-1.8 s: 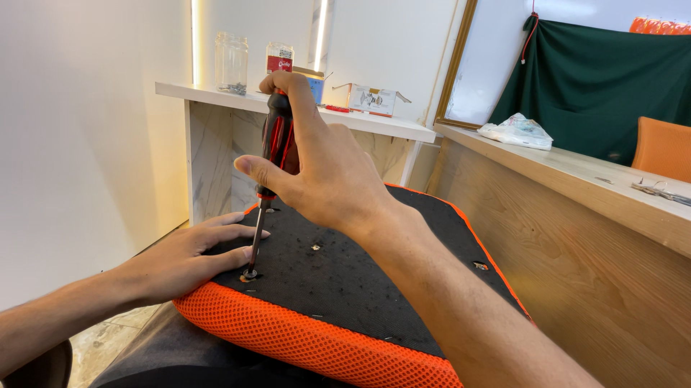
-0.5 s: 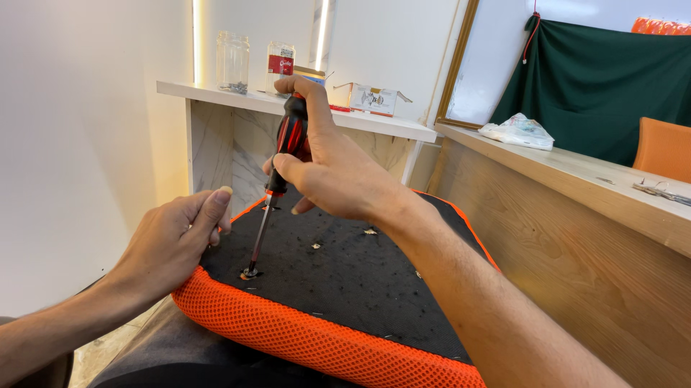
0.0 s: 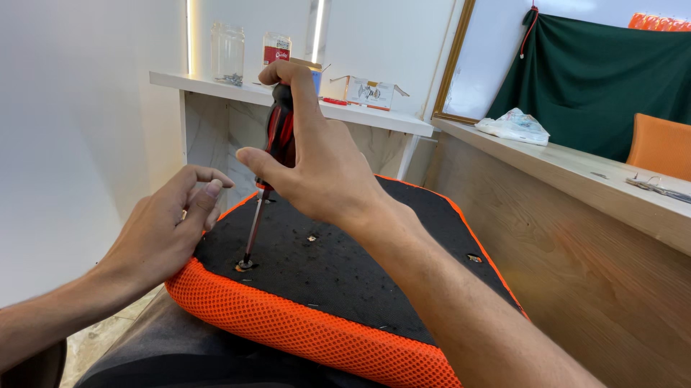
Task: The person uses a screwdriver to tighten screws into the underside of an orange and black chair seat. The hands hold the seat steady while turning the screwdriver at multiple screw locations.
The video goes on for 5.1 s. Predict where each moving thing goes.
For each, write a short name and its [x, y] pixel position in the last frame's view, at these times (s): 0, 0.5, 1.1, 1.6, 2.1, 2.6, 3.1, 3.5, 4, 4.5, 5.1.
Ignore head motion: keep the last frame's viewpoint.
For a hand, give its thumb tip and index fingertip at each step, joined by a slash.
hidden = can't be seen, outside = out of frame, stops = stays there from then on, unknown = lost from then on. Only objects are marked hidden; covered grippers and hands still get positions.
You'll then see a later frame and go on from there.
left hand: [218, 188]/[224, 185] [249, 227]/[249, 217] [250, 235]/[252, 211] [260, 245]/[254, 235] [256, 245]/[255, 235] [256, 244]/[255, 234] [256, 244]/[257, 235] [257, 245]/[256, 235] [264, 247]/[254, 242] stops
right hand: [240, 154]/[267, 68] [254, 156]/[276, 79] [243, 158]/[252, 66] [253, 158]/[280, 88] [261, 153]/[279, 79] [246, 166]/[271, 83] [246, 160]/[276, 88] [254, 155]/[281, 79] [259, 157]/[275, 80] [259, 158]/[285, 93] [254, 162]/[267, 82]

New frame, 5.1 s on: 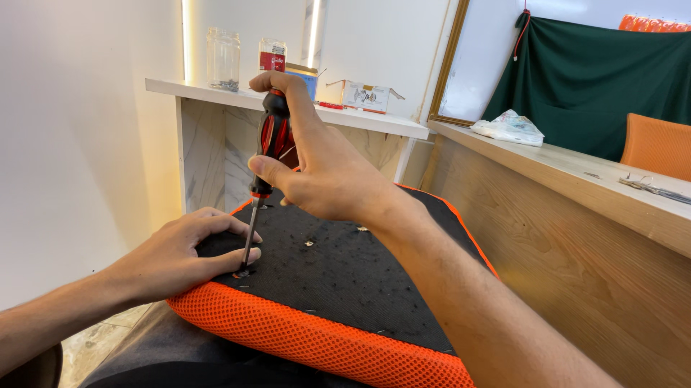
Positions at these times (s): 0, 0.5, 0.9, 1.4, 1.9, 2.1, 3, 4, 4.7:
red and black screwdriver: [265, 175] [271, 175] [268, 175] [262, 174] [270, 178] [264, 173] [244, 166] [444, 237] [457, 268]
orange and black chair seat: [339, 272] [339, 272] [338, 272] [338, 272] [338, 272] [338, 271] [336, 268] [309, 260] [301, 268]
left hand: [262, 254]/[253, 244] [263, 253]/[252, 242] [263, 254]/[254, 243] [259, 255]/[255, 242] [262, 254]/[252, 243] [261, 254]/[253, 242] [259, 251]/[255, 239] [264, 228]/[235, 207] [235, 222]/[211, 206]
right hand: [249, 165]/[261, 87] [241, 156]/[276, 89] [245, 164]/[273, 91] [253, 156]/[265, 82] [258, 159]/[271, 90] [234, 154]/[269, 86] [218, 159]/[249, 79] [423, 224]/[432, 225] [427, 252]/[437, 243]

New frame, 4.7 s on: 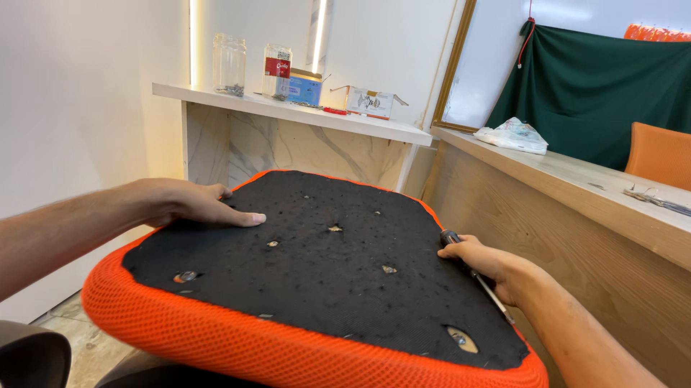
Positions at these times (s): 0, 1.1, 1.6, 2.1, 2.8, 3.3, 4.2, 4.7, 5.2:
red and black screwdriver: [471, 267] [439, 236] [437, 233] [444, 233] [444, 232] [433, 199] [383, 187] [377, 189] [382, 188]
orange and black chair seat: [318, 266] [298, 262] stops
left hand: [258, 220]/[228, 204] [317, 278]/[323, 251] [351, 296]/[370, 274] [355, 298]/[377, 279] [356, 299]/[376, 280] [357, 299]/[376, 277] [370, 304]/[378, 272] [372, 307]/[374, 274] [370, 305]/[370, 273]
right hand: [442, 251]/[449, 244] [466, 210]/[450, 213] [476, 207]/[455, 208] [484, 206]/[465, 207] [480, 204]/[464, 202] [440, 164]/[437, 164] [371, 173]/[396, 121] [364, 177]/[380, 118] [376, 182]/[395, 117]

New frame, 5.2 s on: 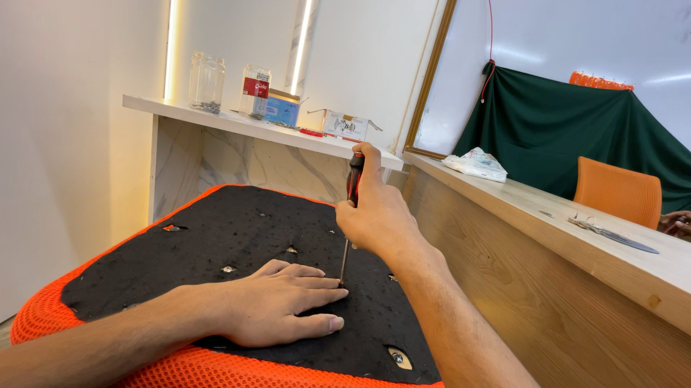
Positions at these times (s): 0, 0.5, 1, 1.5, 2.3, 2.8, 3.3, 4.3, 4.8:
orange and black chair seat: [263, 283] [264, 283] [257, 280] [256, 276] [254, 275] stops
left hand: [333, 324]/[336, 292] [330, 325]/[338, 296] [326, 319]/[330, 287] [325, 314]/[331, 281] [328, 316]/[333, 284] [322, 316]/[328, 283] [321, 315]/[327, 282] [323, 315]/[326, 281] [322, 310]/[319, 274]
right hand: [345, 204]/[365, 144] [347, 211]/[365, 153] [342, 203]/[362, 148] [340, 199]/[366, 139] [328, 208]/[348, 140] [344, 204]/[366, 143] [337, 205]/[360, 143] [339, 197]/[367, 141] [338, 196]/[362, 132]

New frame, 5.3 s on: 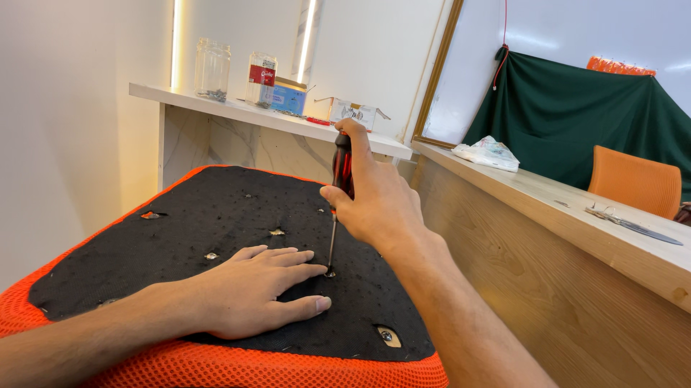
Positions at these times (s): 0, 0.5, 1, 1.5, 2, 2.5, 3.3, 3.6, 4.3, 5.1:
red and black screwdriver: [339, 194] [351, 196] [354, 196] [354, 196] [360, 197] [356, 196] [340, 194] [343, 195] [353, 198] [351, 198]
left hand: [320, 305]/[319, 267] [322, 299]/[319, 269] [313, 276]/[295, 269] [321, 286]/[277, 288] [318, 289]/[285, 293] [300, 288]/[300, 281] [323, 290]/[285, 295] [309, 288]/[298, 276] [313, 283]/[306, 273] [310, 285]/[289, 294]
right hand: [328, 194]/[346, 128] [335, 193]/[362, 128] [344, 196]/[365, 128] [349, 197]/[370, 132] [349, 192]/[381, 135] [347, 195]/[371, 130] [332, 197]/[348, 123] [336, 183]/[362, 126] [342, 188]/[370, 128] [342, 190]/[369, 124]

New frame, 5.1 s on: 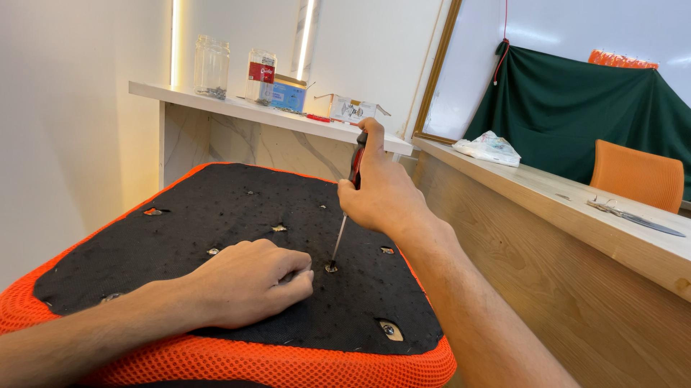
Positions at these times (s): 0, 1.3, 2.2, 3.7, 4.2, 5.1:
left hand: [309, 281]/[289, 290] [306, 284]/[296, 278] [323, 278]/[257, 302] [319, 289]/[295, 281] [325, 284]/[296, 288] [329, 304]/[279, 295]
right hand: [341, 186]/[369, 119] [331, 182]/[353, 117] [338, 185]/[364, 124] [355, 194]/[385, 131] [345, 186]/[378, 124] [338, 188]/[363, 124]

